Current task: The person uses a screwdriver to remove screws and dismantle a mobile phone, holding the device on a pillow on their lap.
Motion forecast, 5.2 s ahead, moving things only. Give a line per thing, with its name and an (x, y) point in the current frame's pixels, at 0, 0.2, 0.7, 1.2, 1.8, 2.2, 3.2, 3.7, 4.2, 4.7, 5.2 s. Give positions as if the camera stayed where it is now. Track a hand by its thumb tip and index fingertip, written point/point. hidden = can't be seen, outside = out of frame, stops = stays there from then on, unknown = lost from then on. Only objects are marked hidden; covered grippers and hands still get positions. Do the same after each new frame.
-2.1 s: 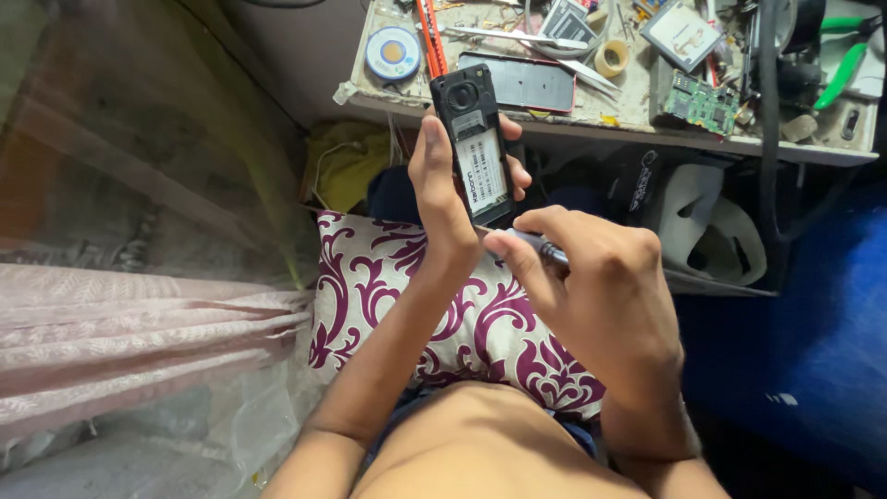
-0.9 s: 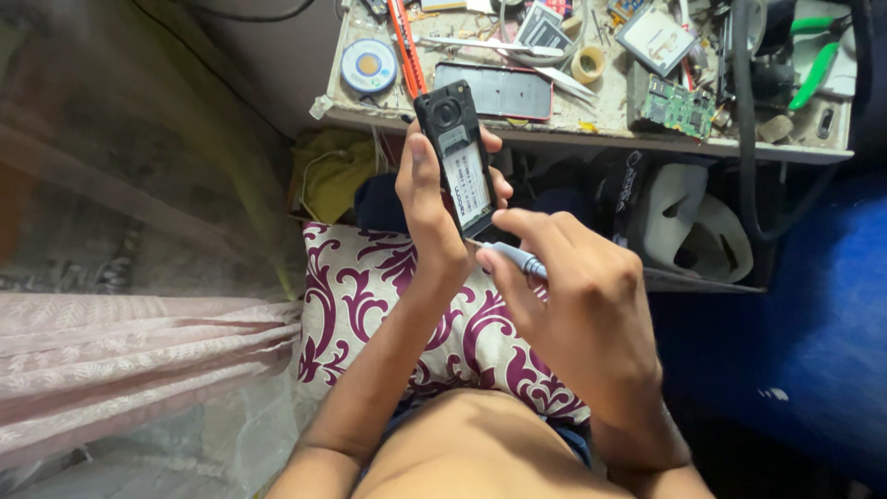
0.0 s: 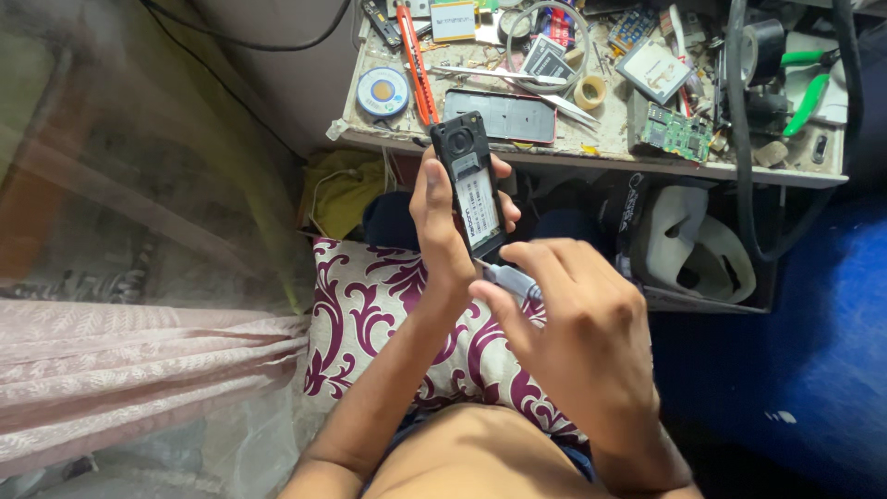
right hand: (486, 287)/(512, 253) (497, 289)/(513, 268) (508, 290)/(500, 274) (494, 292)/(505, 271) (494, 293)/(501, 269) (494, 298)/(500, 268) (493, 293)/(506, 269) (492, 290)/(511, 279) (498, 295)/(513, 277) (496, 277)/(522, 260) (496, 279)/(509, 258)

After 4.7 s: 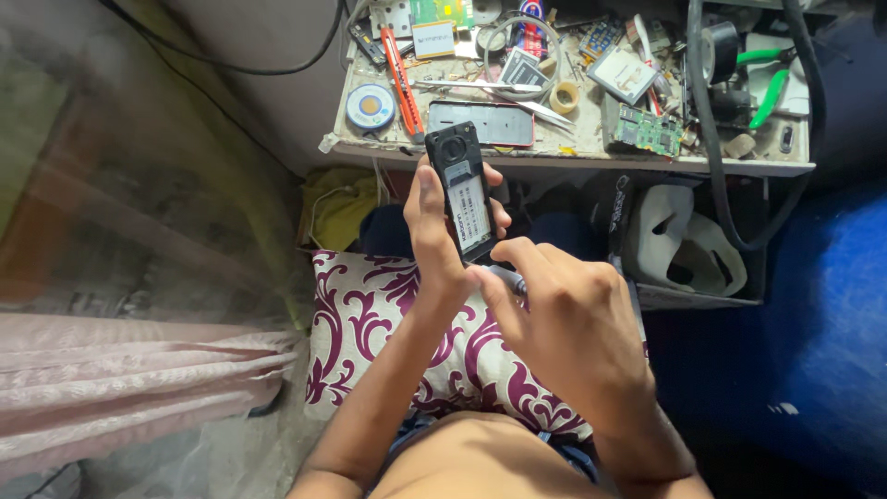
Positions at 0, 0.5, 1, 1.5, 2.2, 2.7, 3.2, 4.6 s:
small grey-blue screwdriver: (510, 279) (507, 278) (511, 273) (505, 271) (521, 271) (536, 280) (520, 272) (505, 266)
left hand: (414, 169)/(467, 167) (414, 173)/(463, 168) (416, 173)/(468, 171) (412, 172)/(461, 167) (424, 172)/(474, 170) (434, 174)/(480, 159) (422, 167)/(465, 151) (407, 161)/(455, 147)
right hand: (478, 277)/(502, 260) (480, 279)/(490, 259) (476, 279)/(487, 244) (475, 271)/(483, 239) (487, 268)/(499, 236) (499, 268)/(516, 244) (486, 273)/(501, 241) (482, 277)/(486, 250)

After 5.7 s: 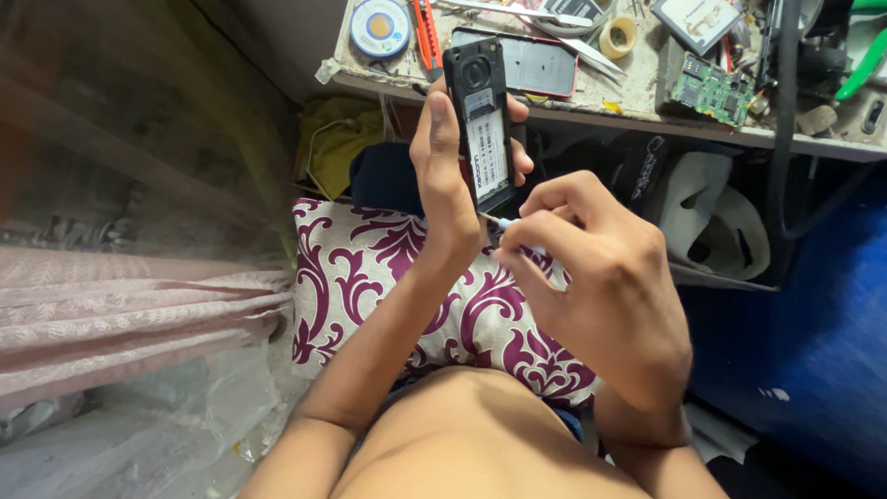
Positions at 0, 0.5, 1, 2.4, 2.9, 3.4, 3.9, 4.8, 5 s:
small grey-blue screwdriver: (524, 237) (530, 245) (537, 239) (531, 253) (553, 242) (532, 243) (537, 241) (535, 241) (532, 250)
left hand: (424, 100)/(489, 88) (430, 107)/(496, 90) (431, 110)/(496, 97) (431, 111)/(496, 103) (431, 111)/(500, 101) (429, 113)/(495, 102) (427, 112)/(490, 106) stops
right hand: (502, 256)/(514, 242) (513, 247)/(512, 232) (496, 232)/(510, 204) (508, 254)/(514, 239) (500, 229)/(537, 210) (503, 253)/(505, 213) (502, 241)/(518, 212) (496, 240)/(519, 226) (503, 252)/(511, 239)

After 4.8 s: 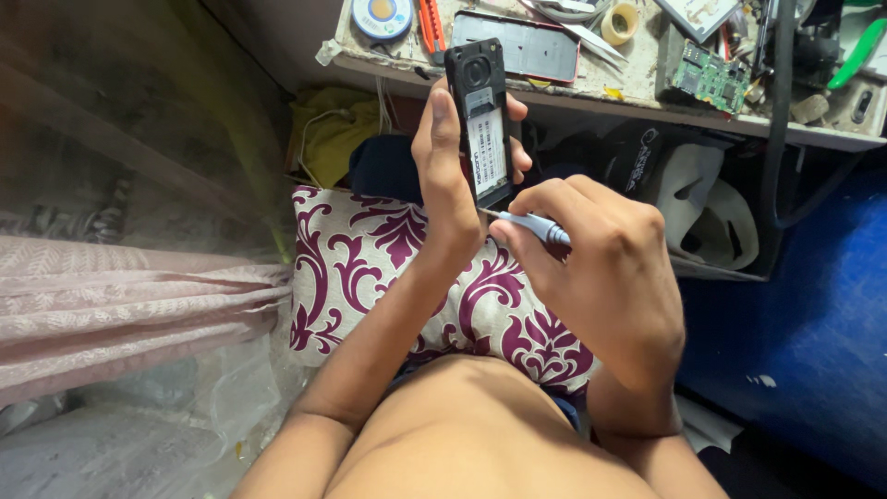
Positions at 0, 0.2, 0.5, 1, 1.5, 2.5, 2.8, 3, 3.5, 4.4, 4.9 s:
left hand: (426, 97)/(492, 97) (429, 97)/(492, 92) (431, 96)/(492, 94) (437, 95)/(497, 99) (439, 101)/(501, 99) (444, 99)/(505, 100) (437, 95)/(499, 94) (437, 94)/(496, 94) (438, 92)/(498, 98) stops
right hand: (499, 226)/(522, 211) (505, 238)/(514, 223) (502, 240)/(514, 226) (503, 234)/(520, 223) (507, 224)/(529, 217) (513, 216)/(539, 206) (507, 242)/(526, 222) (504, 239)/(525, 210) (512, 239)/(511, 203) (507, 239)/(512, 169) (497, 234)/(527, 160)

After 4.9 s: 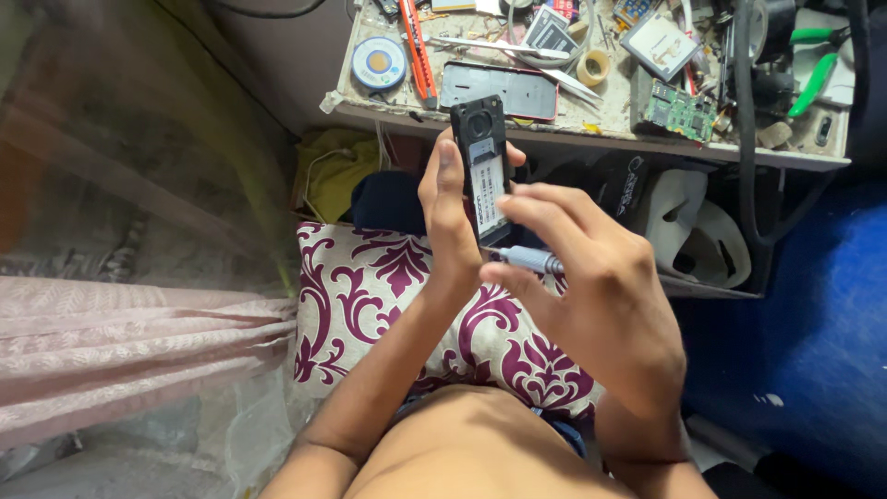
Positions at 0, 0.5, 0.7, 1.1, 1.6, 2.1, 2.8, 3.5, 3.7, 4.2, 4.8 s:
black mobile phone with open back: (484, 172) (481, 169) (489, 171) (487, 170) (495, 171) (491, 175) (496, 177) (497, 166) (500, 169) (518, 183) (492, 244)
left hand: (435, 138)/(495, 137) (434, 142)/(493, 143) (441, 145)/(496, 137) (439, 144)/(497, 140) (443, 142)/(503, 140) (438, 147)/(497, 143) (453, 150)/(504, 150) (451, 140)/(504, 145) (454, 137)/(507, 142) (477, 152)/(528, 166) (458, 227)/(501, 235)
right hand: (489, 269)/(513, 201) (499, 271)/(515, 182) (497, 246)/(519, 187) (504, 270)/(490, 201) (498, 271)/(495, 206) (501, 257)/(541, 248) (503, 270)/(521, 259) (506, 280)/(524, 253) (501, 280)/(527, 254) (522, 285)/(540, 272) (493, 315)/(501, 293)

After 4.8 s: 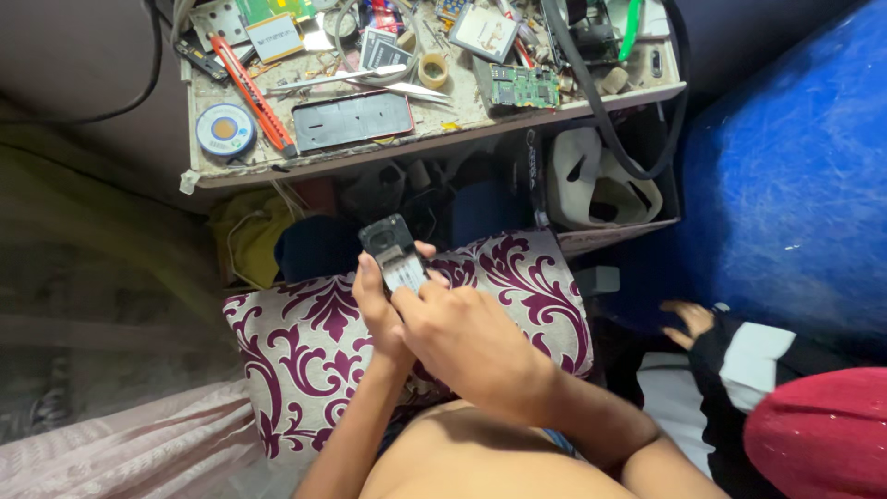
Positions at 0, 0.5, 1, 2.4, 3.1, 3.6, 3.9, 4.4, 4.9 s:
black mobile phone with open back: (398, 262) (383, 282) (390, 282) (394, 280) (364, 235) (355, 220) (353, 217) (347, 214) (347, 205)
small grey-blue screwdriver: hidden hidden hidden hidden hidden (402, 289) (387, 297) (377, 297) (384, 290)
left hand: (358, 258)/(406, 250) (344, 276)/(403, 271) (355, 273)/(399, 271) (358, 271)/(396, 266) (314, 224)/(370, 215) (301, 208)/(361, 194) (298, 206)/(361, 191) (291, 201)/(350, 188) (289, 192)/(354, 181)
right hand: (412, 329)/(412, 306) (406, 341)/(400, 323) (413, 358)/(397, 336) (416, 362)/(398, 348) (388, 326)/(386, 316) (384, 299)/(401, 280) (374, 316)/(378, 288) (358, 313)/(357, 278) (370, 301)/(368, 280)

